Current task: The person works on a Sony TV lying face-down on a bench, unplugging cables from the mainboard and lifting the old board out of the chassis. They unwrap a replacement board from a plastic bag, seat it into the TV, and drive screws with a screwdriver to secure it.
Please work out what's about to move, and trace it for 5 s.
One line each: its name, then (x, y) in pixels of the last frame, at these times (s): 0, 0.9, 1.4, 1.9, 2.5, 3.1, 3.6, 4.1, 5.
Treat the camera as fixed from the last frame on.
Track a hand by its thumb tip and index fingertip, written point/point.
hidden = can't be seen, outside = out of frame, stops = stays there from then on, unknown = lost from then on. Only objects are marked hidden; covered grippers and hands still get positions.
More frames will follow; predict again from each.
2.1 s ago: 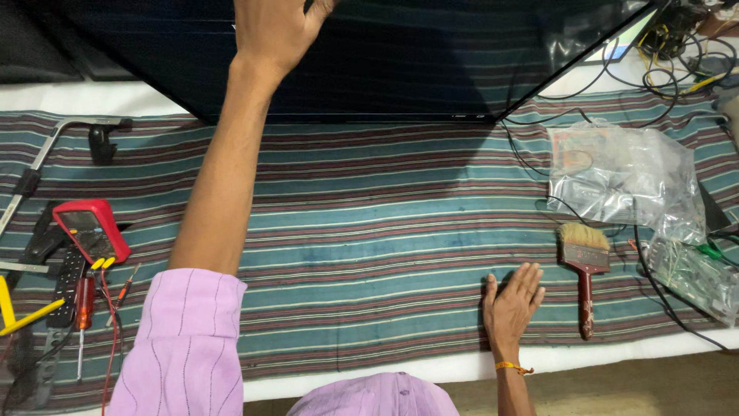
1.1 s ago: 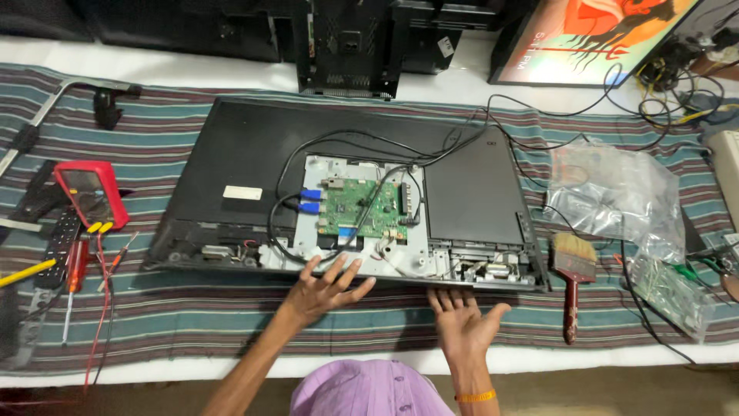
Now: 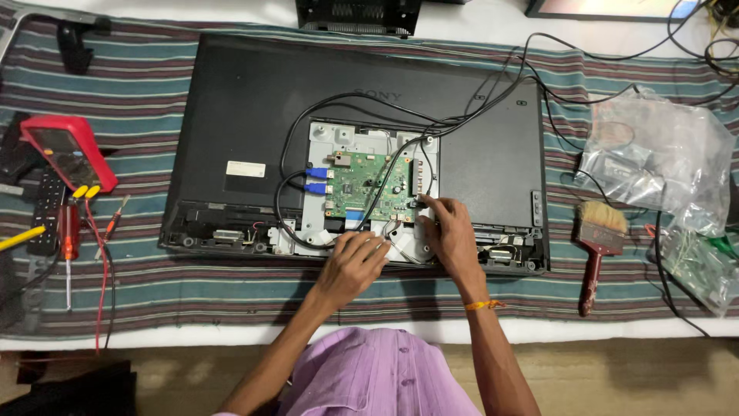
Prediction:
thin black power cable with plug: (425, 201) (425, 206) (425, 206) (433, 204) (434, 201) (442, 198) (446, 197) (445, 196) (426, 197)
left hand: (382, 261)/(384, 244) (380, 249)/(378, 233) (381, 248)/(379, 232) (380, 248)/(380, 232) (383, 247)/(381, 234) (386, 248)/(382, 235) (386, 244)/(382, 231) (386, 252)/(384, 237) (370, 179)/(356, 154)
right hand: (421, 218)/(424, 197) (418, 210)/(425, 203) (422, 213)/(427, 204) (427, 208)/(429, 201) (428, 200)/(429, 195) (436, 206)/(436, 201) (439, 208)/(441, 207) (437, 200)/(440, 200) (496, 286)/(536, 275)

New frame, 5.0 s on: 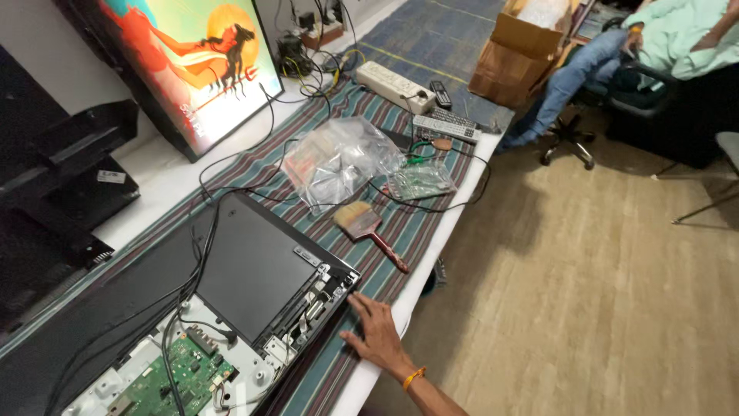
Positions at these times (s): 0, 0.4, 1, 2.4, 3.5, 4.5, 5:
right hand: (339, 330)/(350, 293) (342, 328)/(350, 300) (342, 326)/(347, 306) (344, 324)/(363, 330) (348, 324)/(355, 329) (344, 328)/(358, 329) (346, 324)/(356, 324)

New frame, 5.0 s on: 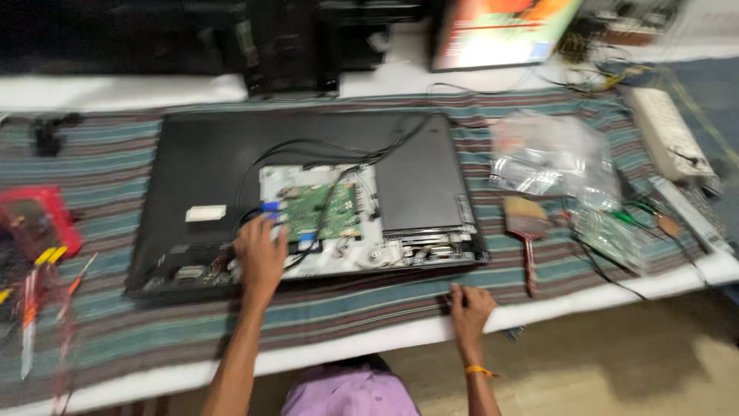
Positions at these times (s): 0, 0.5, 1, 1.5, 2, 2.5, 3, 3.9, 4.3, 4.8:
left hand: (286, 225)/(274, 216) (280, 222)/(267, 210) (274, 223)/(265, 210) (272, 221)/(262, 210) (270, 225)/(261, 211) (271, 224)/(262, 212) (272, 224)/(263, 216) outside outside (286, 257)/(326, 255)

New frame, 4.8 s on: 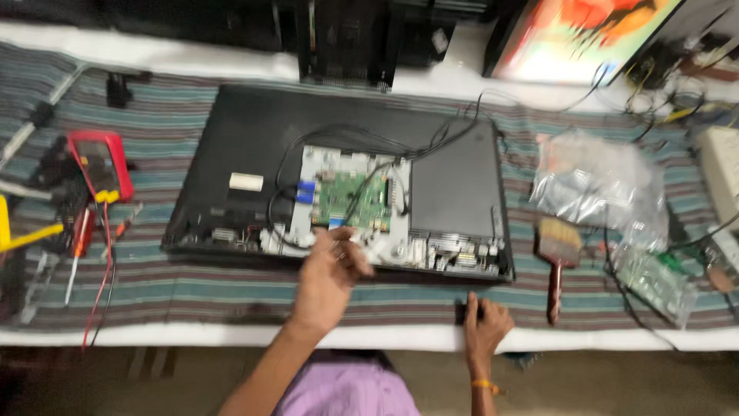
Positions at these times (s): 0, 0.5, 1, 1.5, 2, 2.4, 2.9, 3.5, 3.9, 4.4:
black HDMI cable with blue plug: (306, 186) (306, 186) (306, 186) (306, 186) (306, 186) (306, 186) (309, 191) (311, 189) (314, 190) (322, 190)
left hand: (318, 235)/(355, 240) (326, 222)/(330, 206) (320, 272)/(304, 244) (316, 263)/(303, 255) (340, 292)/(325, 285) (314, 231)/(305, 220) (314, 217)/(311, 208) (310, 216)/(308, 210) stops
right hand: (470, 290)/(478, 303) (471, 291)/(477, 302) (471, 288)/(476, 300) (472, 288)/(477, 301) (477, 291)/(480, 310) (437, 273)/(437, 277) (329, 236)/(332, 220) (334, 240)/(336, 228) stops

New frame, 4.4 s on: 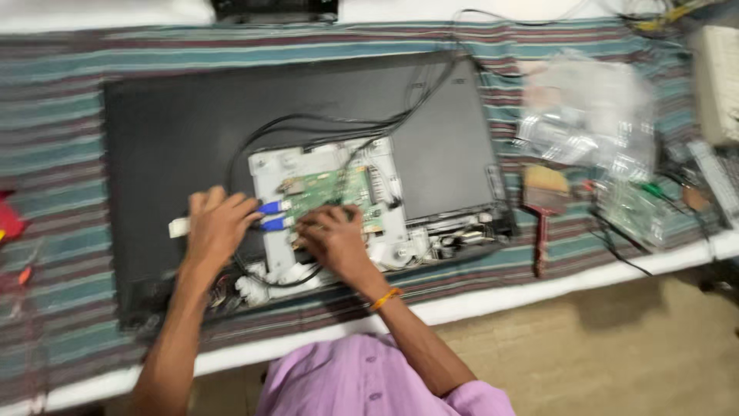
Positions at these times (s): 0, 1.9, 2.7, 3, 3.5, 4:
black HDMI cable with blue plug: (270, 208) hidden (213, 212) (212, 215) (215, 208) (194, 218)
black HDMI cable with blue plug: (274, 224) (274, 224) (281, 223) (280, 225) (272, 224) (218, 235)
right hand: (301, 241)/(298, 228) (297, 243)/(296, 230) (300, 243)/(301, 231) (299, 243)/(300, 231) (301, 240)/(300, 228) (333, 231)/(333, 216)

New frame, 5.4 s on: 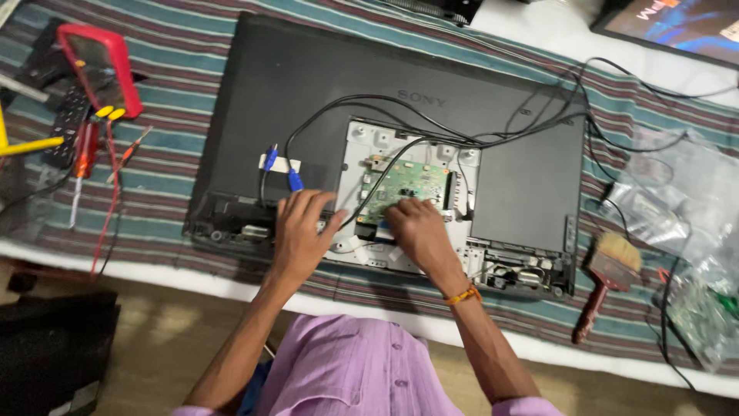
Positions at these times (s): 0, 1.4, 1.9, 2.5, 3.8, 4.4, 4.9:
left hand: (343, 213)/(331, 197) (370, 252)/(360, 231) (372, 236)/(365, 235) (387, 224)/(386, 215) (400, 248)/(432, 229) (401, 249)/(426, 231) (404, 246)/(425, 233)
right hand: (394, 223)/(389, 213) (385, 248)/(394, 229) (387, 233)/(389, 231) (389, 239)/(394, 228) (423, 243)/(431, 244) (417, 246)/(428, 248) (422, 248)/(428, 252)

